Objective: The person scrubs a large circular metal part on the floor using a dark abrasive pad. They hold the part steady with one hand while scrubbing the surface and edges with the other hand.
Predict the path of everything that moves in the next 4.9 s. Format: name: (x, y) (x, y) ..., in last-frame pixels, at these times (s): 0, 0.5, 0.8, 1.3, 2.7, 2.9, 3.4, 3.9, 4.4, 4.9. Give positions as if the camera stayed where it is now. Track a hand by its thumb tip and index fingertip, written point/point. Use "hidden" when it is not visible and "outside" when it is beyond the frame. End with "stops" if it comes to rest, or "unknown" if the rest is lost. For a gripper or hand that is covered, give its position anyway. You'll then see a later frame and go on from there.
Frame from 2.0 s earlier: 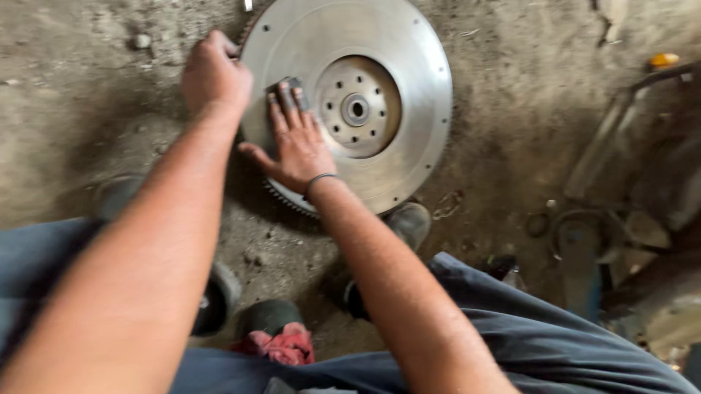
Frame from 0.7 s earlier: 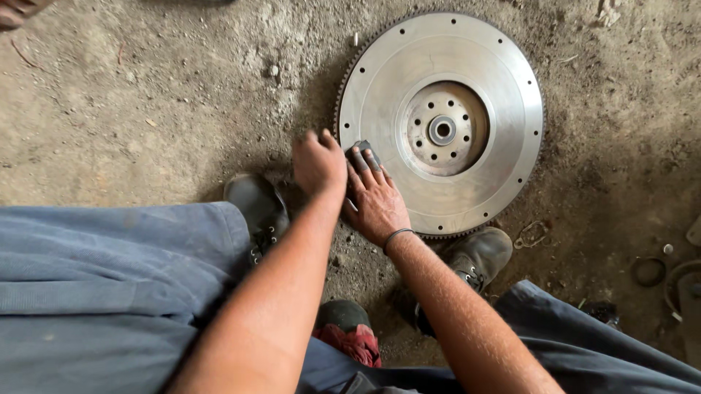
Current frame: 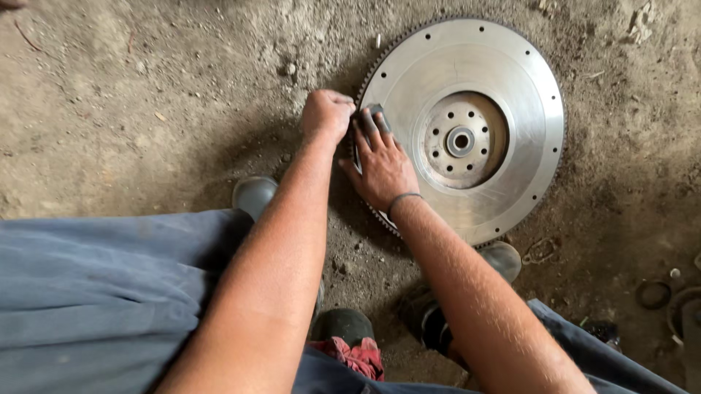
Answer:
dark abrasive pad: (371, 119) (372, 135) (374, 154) (382, 120) (410, 143) (410, 169) (379, 169) (376, 139) (375, 115) (372, 148)
left hand: (353, 108)/(349, 105) (349, 108)/(349, 104) (346, 105)/(349, 105) (348, 107)/(351, 103) (351, 108)/(346, 107) (346, 108)/(339, 105) (348, 108)/(339, 104) (356, 94)/(348, 105) (362, 103)/(342, 102) (360, 105)/(338, 102)
right hand: (343, 162)/(360, 120) (345, 174)/(360, 132) (343, 195)/(361, 152) (351, 152)/(372, 112) (369, 173)/(402, 137) (367, 197)/(402, 163) (339, 209)/(367, 167) (342, 173)/(366, 133) (343, 152)/(363, 112) (348, 190)/(362, 147)

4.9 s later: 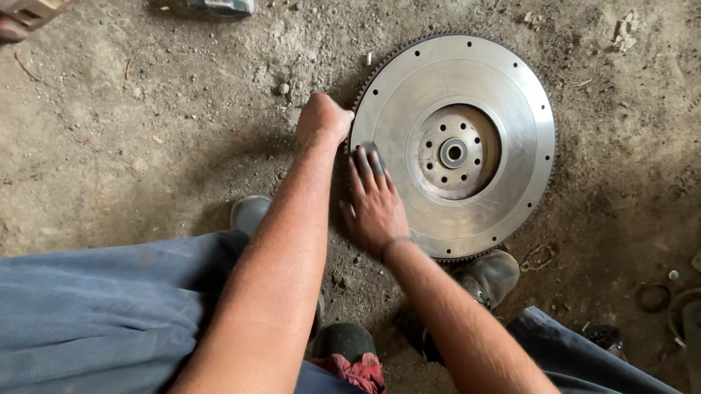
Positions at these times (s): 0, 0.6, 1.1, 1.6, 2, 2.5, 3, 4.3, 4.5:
dark abrasive pad: (366, 158) (368, 166) (383, 166) (393, 112) (400, 159) (395, 177) (389, 171) (368, 152) (367, 166)
right hand: (344, 200)/(356, 157) (338, 208)/(359, 163) (344, 199)/(375, 158) (356, 145)/(383, 105) (363, 192)/(394, 154) (355, 214)/(387, 172) (351, 213)/(380, 168) (339, 189)/(355, 147) (341, 202)/(355, 163)

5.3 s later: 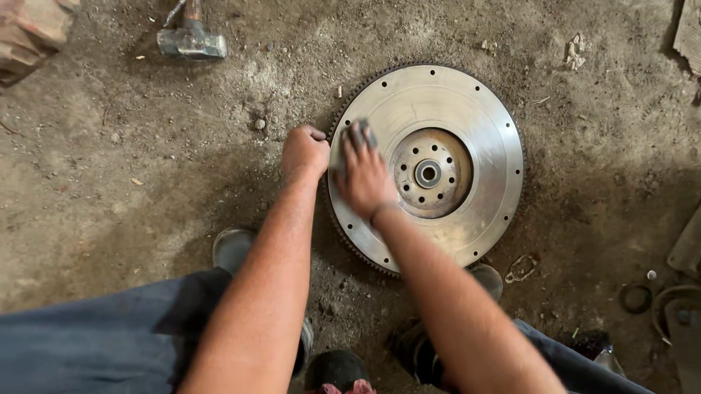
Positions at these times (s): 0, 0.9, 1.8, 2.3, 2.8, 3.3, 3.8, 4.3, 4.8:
dark abrasive pad: (359, 135) (363, 204) (370, 146) (358, 188) (351, 210) (353, 224) (357, 227) (371, 210) (370, 162)
right hand: (337, 171)/(348, 131) (332, 242)/(353, 198) (332, 182)/(360, 140) (327, 235)/(345, 186) (324, 260)/(338, 212) (325, 283)/(340, 229) (329, 283)/(345, 229) (341, 256)/(362, 207) (336, 208)/(358, 161)

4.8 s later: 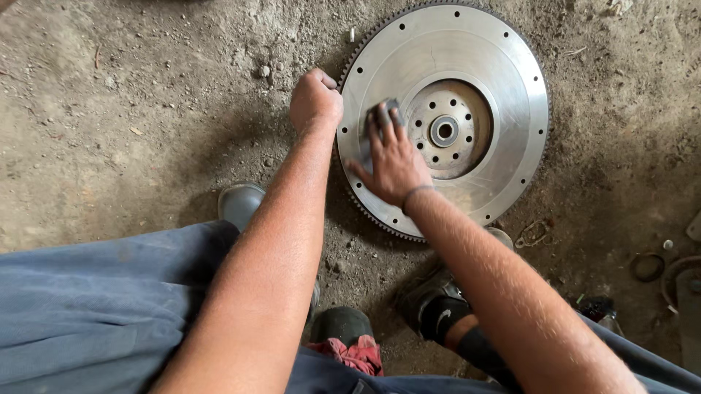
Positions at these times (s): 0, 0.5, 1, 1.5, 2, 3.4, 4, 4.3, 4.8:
dark abrasive pad: (386, 115) (362, 116) (359, 128) (371, 134) (364, 139) (358, 104) (386, 68) (363, 146) (373, 141)
large round metal flywheel: (442, 127) (445, 133) (457, 133) (455, 136) (453, 132) (432, 145) (450, 139) stops
left hand: (327, 96)/(332, 89) (332, 101)/(336, 95) (341, 90)/(344, 85) (339, 95)/(341, 88) (336, 92)/(340, 88) (334, 99)/(335, 96) (335, 93)/(334, 88) (337, 96)/(340, 89) (336, 100)/(336, 95)
right hand: (347, 164)/(373, 114) (333, 161)/(351, 118) (336, 188)/(345, 135) (347, 181)/(363, 126) (342, 188)/(354, 136) (338, 148)/(350, 101) (362, 108)/(375, 72) (341, 183)/(352, 144) (349, 178)/(361, 138)

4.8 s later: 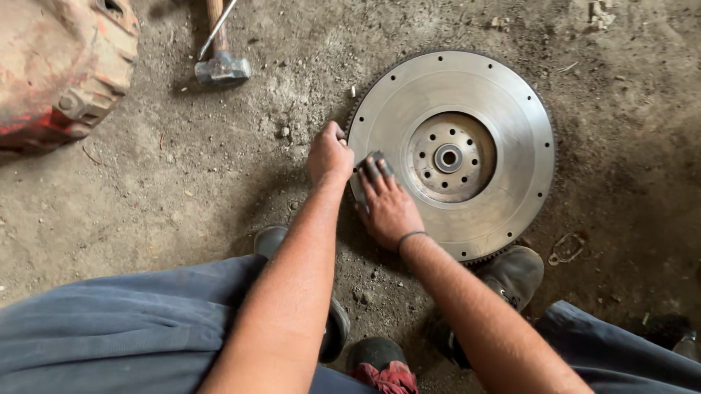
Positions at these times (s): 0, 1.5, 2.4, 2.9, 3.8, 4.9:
dark abrasive pad: (375, 167) (368, 131) (372, 95) (357, 113) (359, 159) (385, 166)
large round metal flywheel: (450, 158) (439, 148) (441, 149) (444, 150) (435, 149) (441, 153)
right hand: (359, 203)/(364, 167) (366, 167)/(359, 133) (367, 128)/(360, 97) (353, 143)/(347, 117) (353, 197)/(352, 162) (361, 193)/(377, 159)

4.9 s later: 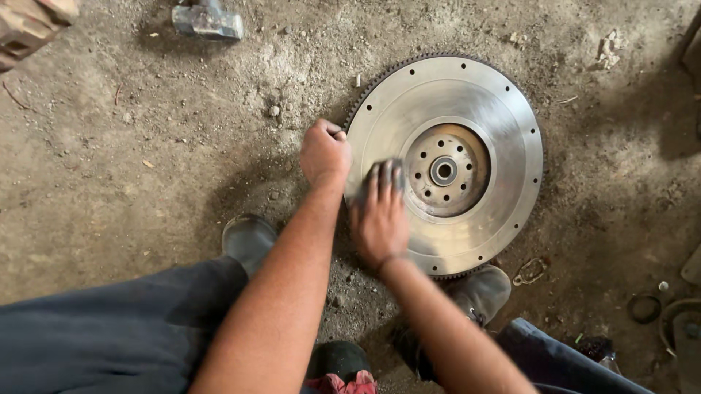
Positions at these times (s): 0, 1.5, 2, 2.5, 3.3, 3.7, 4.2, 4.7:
dark abrasive pad: (387, 175) (393, 117) (378, 150) (375, 173) (410, 97) (378, 141) (379, 150) (399, 123)
large round metal flywheel: (442, 169) (445, 179) (444, 179) (442, 184) (453, 177) (454, 180) (460, 170) (448, 163)
left hand: (340, 133)/(337, 134) (348, 137)/(341, 135) (346, 141)/(340, 139) (351, 142)/(345, 140) (348, 141)/(344, 140) (350, 144)/(344, 143) (347, 163)/(340, 159) (339, 166)/(328, 170)
right hand: (355, 199)/(379, 165) (368, 151)/(382, 114) (357, 184)/(366, 147) (357, 209)/(364, 172) (389, 138)/(397, 101) (369, 178)/(366, 141) (367, 185)/(363, 152) (388, 153)/(388, 119)

